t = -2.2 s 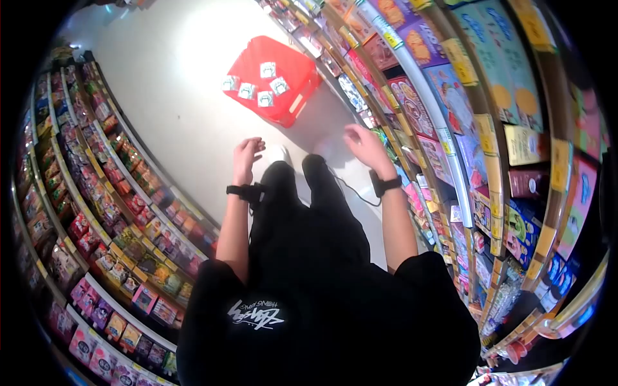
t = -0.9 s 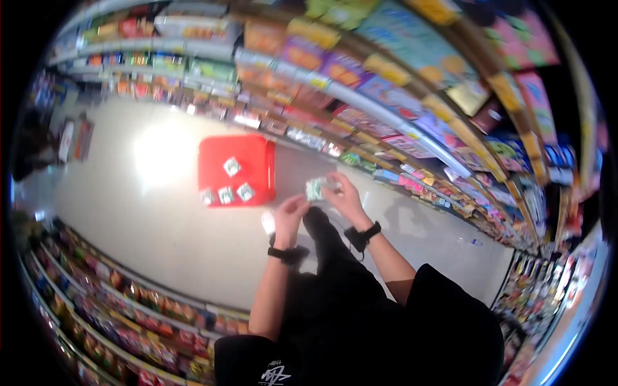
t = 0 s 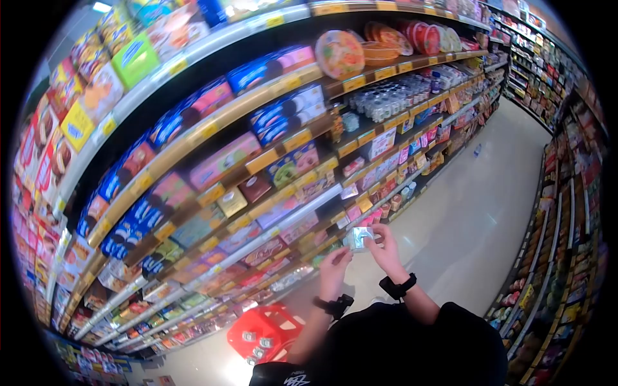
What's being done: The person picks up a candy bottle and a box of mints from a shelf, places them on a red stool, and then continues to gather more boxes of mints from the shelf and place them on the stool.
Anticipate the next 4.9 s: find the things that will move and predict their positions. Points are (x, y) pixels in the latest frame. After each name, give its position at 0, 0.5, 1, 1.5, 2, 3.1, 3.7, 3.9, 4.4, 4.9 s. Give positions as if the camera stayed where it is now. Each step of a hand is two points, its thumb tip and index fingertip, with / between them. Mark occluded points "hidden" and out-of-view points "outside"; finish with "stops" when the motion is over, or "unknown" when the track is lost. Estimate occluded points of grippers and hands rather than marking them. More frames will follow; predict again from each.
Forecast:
clear box of green mints: (360, 237) (408, 188) (369, 127) (355, 114) (361, 114) (363, 115) (362, 114) (360, 113) (354, 113) (354, 108)
left hand: (350, 252)/(348, 246) (392, 208)/(389, 204) (368, 150)/(366, 149) (353, 132)/(352, 131) (353, 132)/(351, 133) (357, 135)/(348, 133) (361, 132)/(350, 131) (358, 132)/(346, 132) (357, 123)/(345, 125) (358, 117)/(352, 118)
right hand: (365, 238)/(371, 225) (408, 196)/(414, 186) (381, 137)/(383, 131) (362, 122)/(363, 116) (360, 121)/(360, 114) (364, 120)/(362, 120) (364, 121)/(361, 120) (361, 120)/(358, 117) (356, 118)/(354, 116) (354, 110)/(350, 113)

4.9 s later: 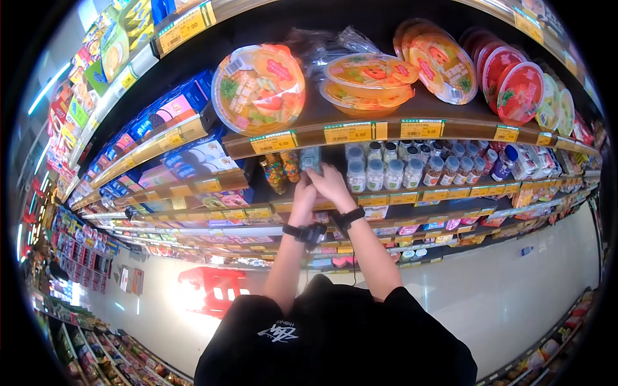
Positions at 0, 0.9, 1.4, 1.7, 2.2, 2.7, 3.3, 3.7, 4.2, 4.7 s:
clear box of green mints: hidden (187, 285) (187, 285) (187, 285) (187, 285) (187, 285) (188, 284) (169, 273) (160, 271) (183, 280)
left hand: (317, 175)/(317, 169) (212, 297)/(216, 293) (198, 339)/(201, 334) (200, 334)/(204, 331) (180, 309)/(183, 308) (181, 289)/(179, 288) (186, 283)/(189, 285) (168, 279)/(168, 272) (157, 279)/(155, 270) (179, 283)/(179, 273)
right hand: (309, 165)/(318, 162) (229, 295)/(228, 285) (205, 308)/(205, 301) (192, 299)/(193, 293) (191, 286)/(194, 284) (184, 282)/(187, 275) (185, 281)/(191, 278) (169, 267)/(174, 267) (166, 264)/(169, 264) (192, 275)/(194, 273)

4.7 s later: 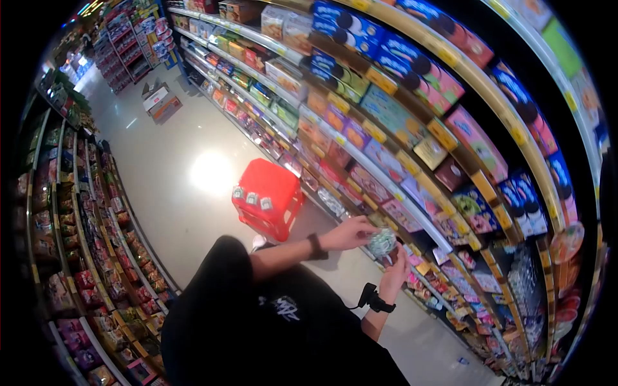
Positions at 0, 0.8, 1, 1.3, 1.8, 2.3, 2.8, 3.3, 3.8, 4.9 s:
clear box of green mints: (381, 243) (465, 308) (483, 295) (502, 276) (512, 260) stops
left hand: (367, 238)/(378, 228) (457, 302)/(463, 297) (473, 293)/(477, 288) (490, 277)/(496, 273) (503, 269)/(508, 258) (502, 267)/(505, 256) (498, 268)/(504, 255) (497, 268)/(503, 253) (492, 277)/(499, 264) (307, 267)/(309, 264)
right hand: (401, 249)/(396, 243) (460, 320)/(468, 316) (481, 305)/(488, 303) (502, 283)/(508, 280) (513, 264)/(517, 261) (511, 262)/(514, 258) (510, 263)/(513, 258) (508, 265)/(511, 259) (507, 279)/(511, 275) (363, 235)/(361, 224)

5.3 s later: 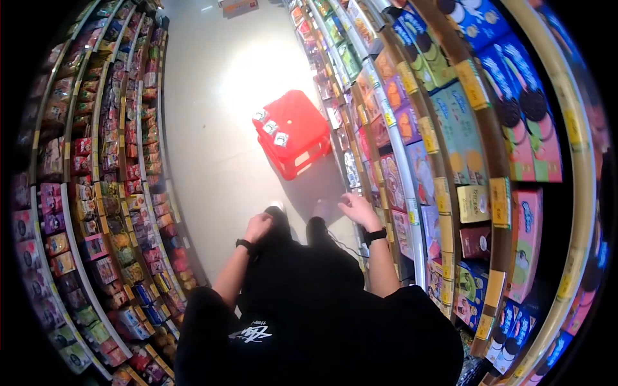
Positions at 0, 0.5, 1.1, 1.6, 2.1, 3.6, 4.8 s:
clear box of green mints: (281, 139) (281, 139) (296, 155) (352, 273) (371, 356) (455, 375) (460, 362)
left hand: (269, 217)/(271, 217) (271, 162)/(268, 147) (285, 163)/(287, 154) (338, 259)/(342, 253) (365, 345)/(370, 343) (438, 371)/(449, 368) (439, 371)/(444, 363)
right hand: (339, 202)/(343, 195) (285, 142)/(298, 134) (299, 157)/(311, 156) (359, 286)/(368, 277) (367, 364)/(378, 366) (449, 377)/(457, 380) (455, 366)/(464, 369)

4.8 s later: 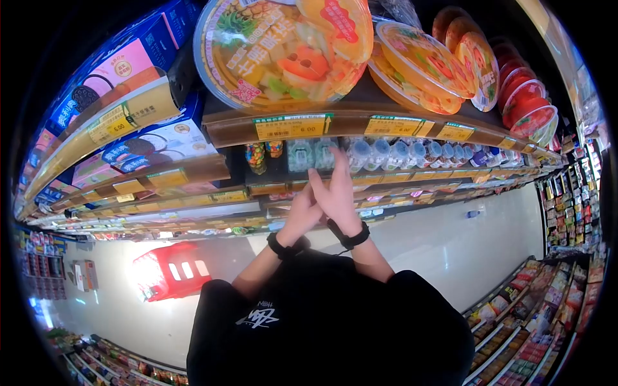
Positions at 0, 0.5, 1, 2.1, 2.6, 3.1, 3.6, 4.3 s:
left hand: (329, 195)/(326, 183) (331, 188)/(330, 175) (330, 190)/(314, 160) (300, 239)/(303, 234) (210, 276)/(214, 267) (171, 305)/(173, 298) (151, 329)/(150, 330) (149, 311)/(157, 307)
right hand: (315, 170)/(334, 146) (312, 161)/(336, 137) (318, 181)/(339, 154) (287, 241)/(284, 228) (200, 303)/(191, 296) (166, 296)/(159, 287) (141, 279)/(136, 271) (146, 293)/(147, 283)

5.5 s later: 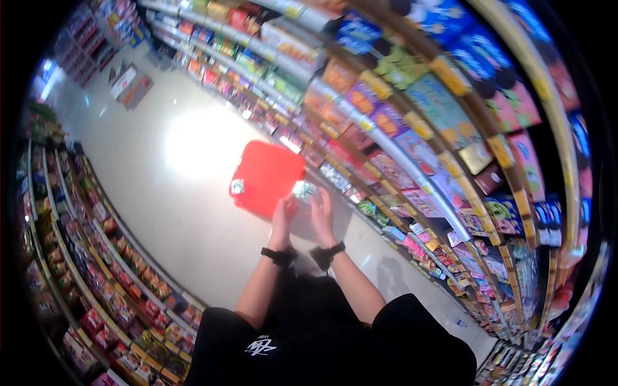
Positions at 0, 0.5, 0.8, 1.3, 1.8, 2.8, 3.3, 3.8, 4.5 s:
clear box of green mints: (304, 191) (439, 284) (462, 328) (493, 315) (520, 278) (529, 265) (533, 265) stops
left hand: (281, 198)/(293, 193) (414, 277)/(417, 268) (446, 317)/(447, 312) (483, 305)/(483, 303) (504, 280)/(510, 273) (512, 274)/(516, 264) (516, 272)/(521, 265) (517, 272)/(523, 263) (522, 265)/(522, 259)
right hand: (311, 195)/(318, 186) (437, 292)/(448, 282) (456, 332)/(468, 328) (486, 322)/(494, 319) (520, 288)/(521, 284) (525, 269)/(527, 266) (521, 276)/(526, 272) (522, 274)/(526, 269) (529, 270)/(529, 262)

